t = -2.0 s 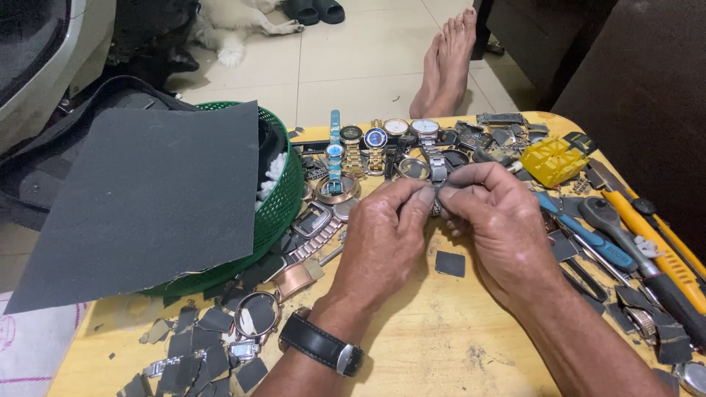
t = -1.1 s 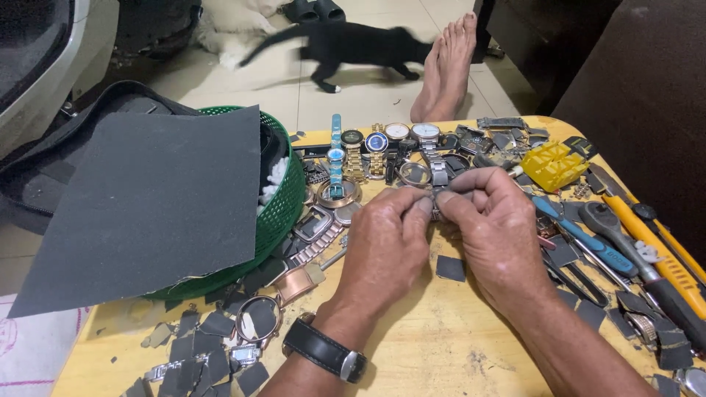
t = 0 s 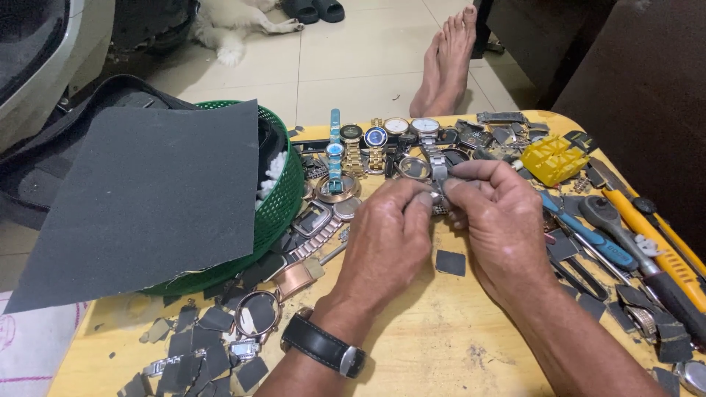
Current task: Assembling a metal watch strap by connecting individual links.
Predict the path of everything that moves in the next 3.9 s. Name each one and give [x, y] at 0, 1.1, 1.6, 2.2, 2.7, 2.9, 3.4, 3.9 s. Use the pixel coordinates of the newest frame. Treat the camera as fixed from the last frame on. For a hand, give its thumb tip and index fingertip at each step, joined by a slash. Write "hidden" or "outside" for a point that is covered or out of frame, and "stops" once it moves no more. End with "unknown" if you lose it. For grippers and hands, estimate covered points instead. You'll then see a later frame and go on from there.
right hand: [451, 191]/[456, 169] [441, 195]/[436, 176] [447, 191]/[442, 172] [446, 191]/[437, 176] [439, 197]/[431, 180] [448, 192]/[453, 166] [446, 193]/[441, 180] [454, 193]/[449, 176]

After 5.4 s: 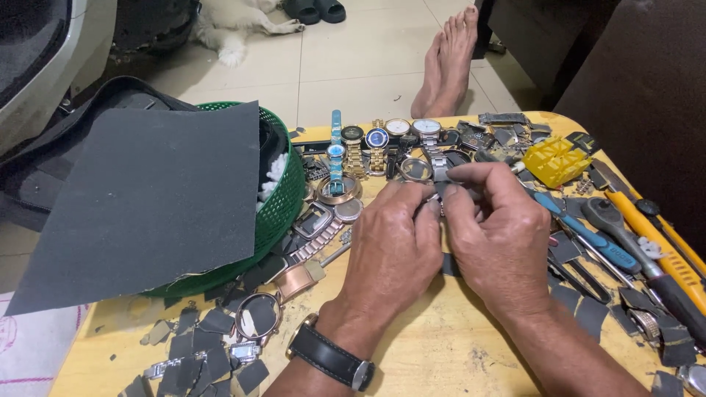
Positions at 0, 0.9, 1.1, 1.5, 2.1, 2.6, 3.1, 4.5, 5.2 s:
left hand: [428, 209]/[437, 201] [429, 206]/[431, 214] [431, 208]/[434, 217] [420, 205]/[423, 210] [418, 198]/[423, 202] [421, 200]/[431, 208] [425, 200]/[438, 198] [425, 198]/[428, 225] [427, 203]/[441, 206]
right hand: [455, 192]/[453, 177] [453, 199]/[456, 186] [452, 198]/[456, 184] [448, 204]/[448, 191] [457, 191]/[463, 176] [450, 195]/[449, 174] [459, 193]/[459, 168] [451, 197]/[444, 185] [446, 197]/[439, 178]

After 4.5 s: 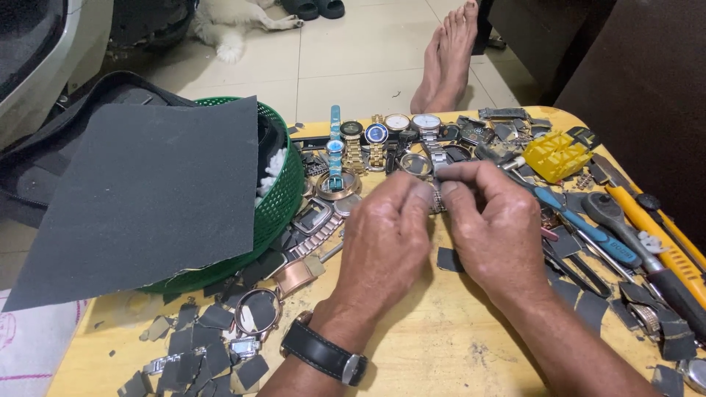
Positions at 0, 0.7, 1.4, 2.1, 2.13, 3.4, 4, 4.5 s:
small folded sandpaper piece: [439, 182] [434, 180] [445, 178] [435, 180] [436, 180] [452, 173] [432, 178] [432, 182]
left hand: [422, 191]/[425, 218] [425, 196]/[439, 199] [426, 199]/[441, 207] [424, 199]/[430, 228] [423, 198]/[431, 225] [414, 189]/[430, 205] [418, 195]/[434, 207] [415, 190]/[433, 199]
right hand: [449, 191]/[441, 179] [444, 190]/[436, 171] [452, 176]/[443, 173] [443, 185]/[431, 186] [444, 186]/[434, 186] [466, 172]/[454, 172] [444, 183]/[430, 178] [439, 189]/[424, 184]

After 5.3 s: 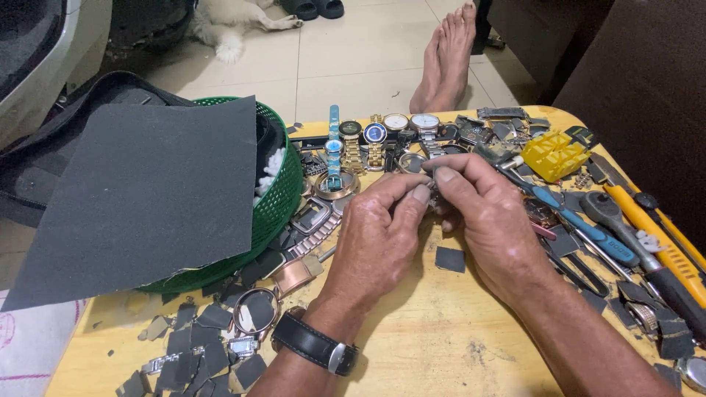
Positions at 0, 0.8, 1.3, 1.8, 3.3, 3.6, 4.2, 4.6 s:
silver metal link watch: [434, 198] [432, 194] [420, 191] [427, 191] [432, 195] [437, 198] [433, 196] [438, 200]
left hand: [422, 198]/[438, 193] [412, 187]/[429, 196] [408, 186]/[424, 204] [416, 189]/[428, 210] [422, 201]/[435, 202] [429, 203]/[440, 213] stops
right hand: [443, 179]/[427, 169] [447, 184]/[442, 174] [434, 187]/[422, 196] [441, 178]/[434, 198] [447, 190]/[430, 168] [447, 186]/[440, 177] [447, 189]/[436, 177] [448, 182]/[438, 170]

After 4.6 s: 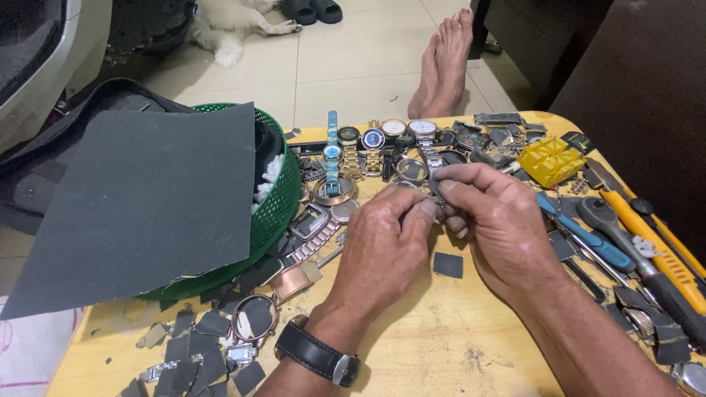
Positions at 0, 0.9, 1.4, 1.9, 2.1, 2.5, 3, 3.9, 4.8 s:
left hand: [426, 210]/[435, 220] [418, 202]/[429, 219] [415, 203]/[425, 220] [416, 201]/[431, 218] [416, 201]/[430, 218] [428, 211]/[432, 235] [415, 199]/[431, 211] [418, 201]/[433, 217] [419, 199]/[435, 221]
right hand: [447, 188]/[438, 175] [440, 193]/[432, 179] [440, 197]/[429, 183] [441, 192]/[427, 199] [440, 193]/[427, 191] [440, 191]/[427, 190] [439, 192]/[422, 181] [438, 192]/[427, 186] [439, 188]/[429, 205]

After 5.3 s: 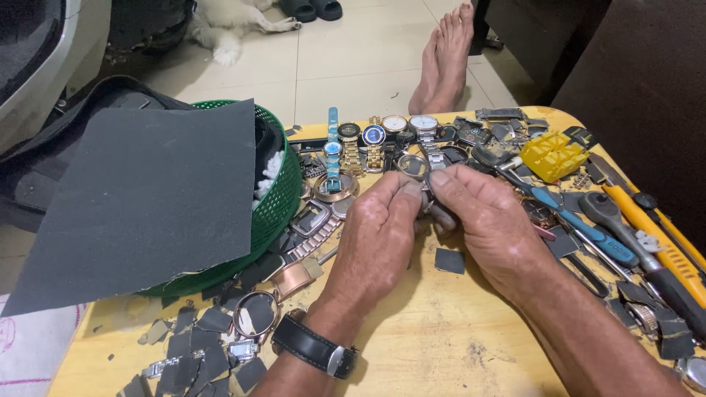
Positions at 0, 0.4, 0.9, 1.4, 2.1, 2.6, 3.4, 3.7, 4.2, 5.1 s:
left hand: [410, 189]/[427, 209] [418, 194]/[430, 217] [422, 196]/[435, 218] [418, 195]/[430, 212] [420, 196]/[425, 215] [415, 195]/[426, 209] [417, 194]/[427, 209] [418, 195]/[430, 206] [411, 189]/[426, 209] [410, 199]/[429, 210]
right hand: [436, 180]/[430, 199] [438, 188]/[427, 196] [440, 180]/[431, 194] [436, 190]/[428, 173] [435, 190]/[427, 177] [434, 191]/[425, 182] [440, 191]/[429, 179] [440, 188]/[431, 175] [442, 187]/[434, 174] [436, 192]/[427, 177]

